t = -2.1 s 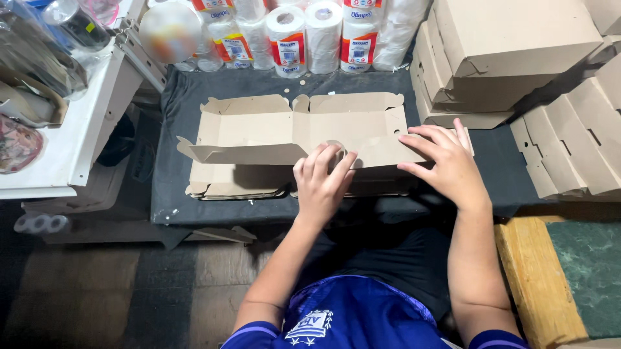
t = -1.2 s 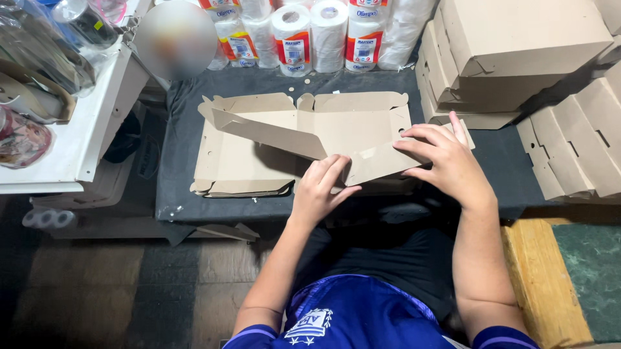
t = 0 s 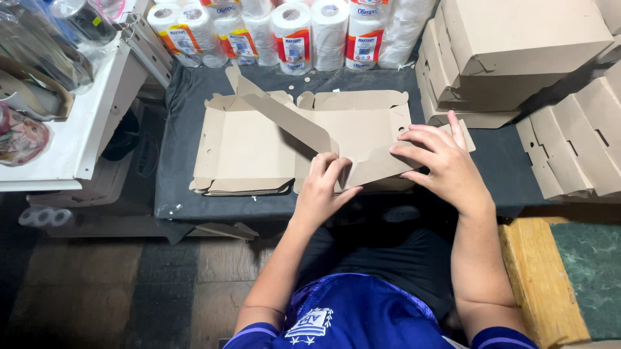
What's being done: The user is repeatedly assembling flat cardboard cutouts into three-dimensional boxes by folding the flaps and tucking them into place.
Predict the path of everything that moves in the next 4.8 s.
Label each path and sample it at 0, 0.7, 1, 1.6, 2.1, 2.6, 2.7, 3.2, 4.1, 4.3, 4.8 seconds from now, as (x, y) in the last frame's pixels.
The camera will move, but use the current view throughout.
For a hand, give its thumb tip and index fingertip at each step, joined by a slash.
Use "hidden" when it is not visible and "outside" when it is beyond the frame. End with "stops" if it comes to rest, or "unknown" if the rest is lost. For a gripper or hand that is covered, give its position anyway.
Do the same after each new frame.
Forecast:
brown cardboard box: (344, 152) (345, 123) (366, 86) (329, 87) (345, 124) (346, 137) (348, 139) (348, 145) (363, 143) (371, 139) (383, 141)
left hand: (357, 188)/(348, 162) (334, 158)/(309, 128) (299, 153)/(272, 123) (285, 145)/(296, 131) (304, 153)/(280, 140) (331, 162)/(326, 147) (325, 162)/(326, 155) (331, 168)/(330, 159) (349, 183)/(330, 163) (338, 174)/(327, 160) (321, 164)/(338, 166)
right hand: (401, 177)/(393, 149) (448, 147)/(462, 135) (444, 140)/(461, 125) (390, 159)/(415, 120) (370, 165)/(391, 136) (354, 175)/(369, 148) (357, 176)/(371, 156) (350, 179)/(357, 161) (348, 185)/(351, 170) (374, 173)/(382, 156) (483, 123)/(496, 93)

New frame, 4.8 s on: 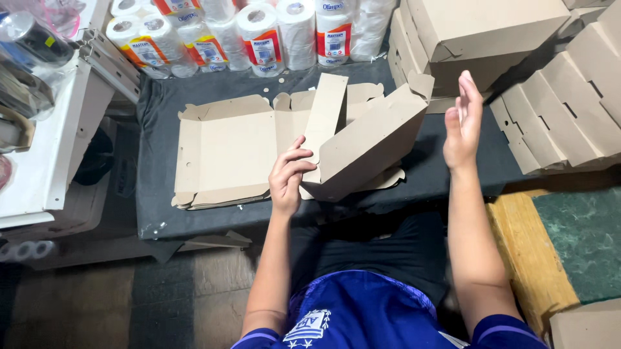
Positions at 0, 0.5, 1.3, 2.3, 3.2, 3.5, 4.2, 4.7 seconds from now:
brown cardboard box: (357, 138) (371, 149) (381, 150) (371, 145) (345, 158) (355, 152) (343, 141) (343, 142)
left hand: (298, 167)/(316, 167) (330, 178)/(323, 150) (353, 175)/(337, 155) (337, 163)/(318, 143) (268, 154)/(272, 160) (276, 150)/(286, 157) (274, 153)/(267, 139) (358, 171)/(350, 141)
right hand: (452, 109)/(462, 79) (440, 122)/(432, 106) (447, 130)/(444, 120) (455, 117)/(440, 96) (413, 138)/(410, 120) (422, 140)/(419, 120) (418, 132)/(411, 135) (418, 148)/(397, 127)

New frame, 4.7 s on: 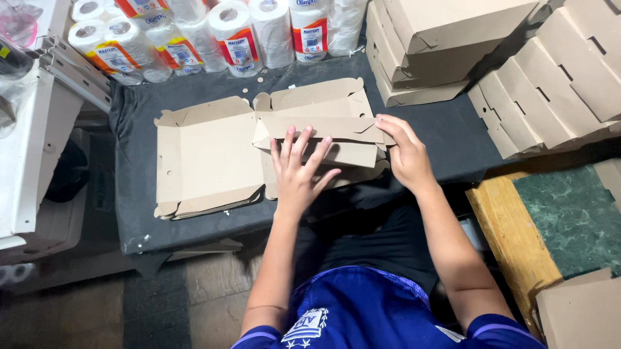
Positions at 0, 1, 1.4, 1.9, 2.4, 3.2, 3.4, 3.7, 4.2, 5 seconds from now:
brown cardboard box: (325, 141) (325, 132) (323, 133) (323, 136) (323, 144) (326, 154) (328, 154) (327, 155) (326, 154) (326, 150)
left hand: (341, 168)/(331, 139) (325, 144)/(320, 125) (328, 148)/(320, 127) (329, 153)/(327, 138) (321, 150)/(314, 134) (341, 162)/(335, 139) (345, 162)/(338, 140) (344, 163)/(338, 143) (345, 163)/(341, 144) (344, 157)/(343, 140)
right hand: (399, 142)/(377, 122) (395, 125)/(390, 118) (384, 142)/(375, 123) (377, 148)/(371, 131) (375, 158)/(371, 140) (370, 155)/(375, 132) (371, 151)/(377, 128) (369, 150)/(375, 128) (369, 146)/(374, 125) (371, 142)/(374, 120)

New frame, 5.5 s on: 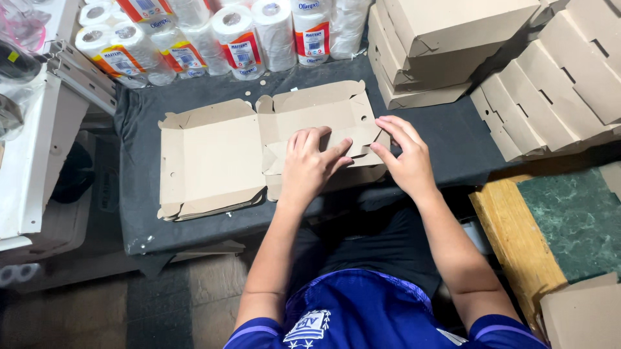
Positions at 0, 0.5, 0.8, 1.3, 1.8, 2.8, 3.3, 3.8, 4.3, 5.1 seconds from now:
brown cardboard box: (328, 151) (326, 150) (326, 149) (322, 154) (327, 146) (391, 90) (471, 28) (472, 9) outside (458, 5)
left hand: (349, 158)/(348, 142) (345, 156)/(345, 140) (343, 158)/(343, 138) (336, 172)/(331, 130) (324, 175)/(326, 138) (319, 143)/(306, 120) (387, 212)/(394, 171) (361, 197)/(365, 161) (359, 197)/(362, 165) (350, 196)/(356, 173)
right hand: (371, 143)/(376, 122) (366, 144)/(374, 122) (372, 146)/(374, 125) (364, 165)/(376, 122) (425, 141)/(407, 119) (468, 138)/(457, 133) (480, 81)/(480, 90) (434, 65)/(457, 74) (432, 32)/(455, 42) (413, 69)/(418, 69)

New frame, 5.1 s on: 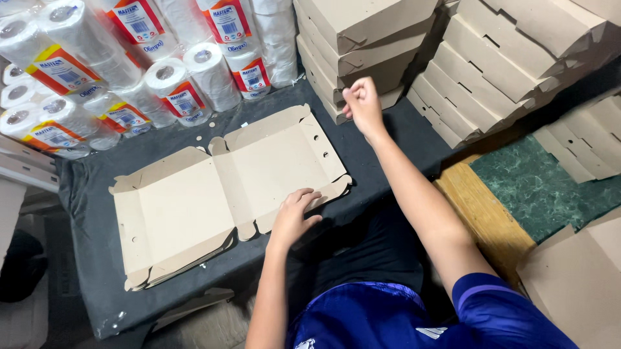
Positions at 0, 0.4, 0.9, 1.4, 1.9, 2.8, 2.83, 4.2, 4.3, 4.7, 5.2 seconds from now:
brown cardboard box with round holes: (231, 189) (229, 189) (235, 188) (230, 188) (227, 191) (220, 191) (220, 191) (230, 217) stops
left hand: (319, 219)/(320, 196) (311, 215)/(311, 196) (298, 197)/(301, 193) (294, 214)/(294, 207) (282, 185)/(287, 185) (291, 208)/(294, 209) (291, 208)/(294, 209) (294, 249)/(258, 223) (290, 259)/(255, 230) (260, 269)/(224, 238) (263, 254)/(232, 222)
right hand: (346, 90)/(351, 88) (341, 154)/(339, 150) (348, 166)/(343, 150) (309, 203)/(302, 172) (306, 216)/(291, 196) (287, 216)/(301, 195) (287, 216)/(299, 196) (336, 156)/(343, 139) (334, 149)/(336, 128) (324, 150)/(328, 140) (319, 160)/(312, 174)

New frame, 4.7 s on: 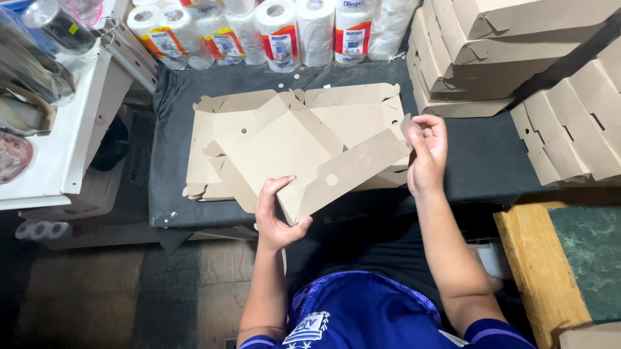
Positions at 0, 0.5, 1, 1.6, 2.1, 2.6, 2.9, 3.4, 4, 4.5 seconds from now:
brown cardboard box with round holes: (299, 160) (300, 159) (308, 157) (327, 146) (349, 150) (357, 147) (360, 152) (371, 154) (373, 152) (377, 150)
left hand: (314, 217)/(290, 176) (321, 205)/(301, 165) (334, 195)/(318, 151) (348, 186)/(331, 145) (383, 174)/(392, 162) (367, 168)/(344, 144) (370, 180)/(361, 156) (373, 197)/(374, 173) (374, 196)/(375, 172) (372, 191)/(371, 165)
right hand: (412, 129)/(418, 121) (403, 137)/(389, 149) (409, 141)/(409, 131) (446, 145)/(447, 140) (508, 165)/(486, 138) (484, 164)/(487, 145) (482, 164)/(484, 146) (481, 160)/(482, 141) (483, 162)/(485, 143) (489, 159)/(489, 136)

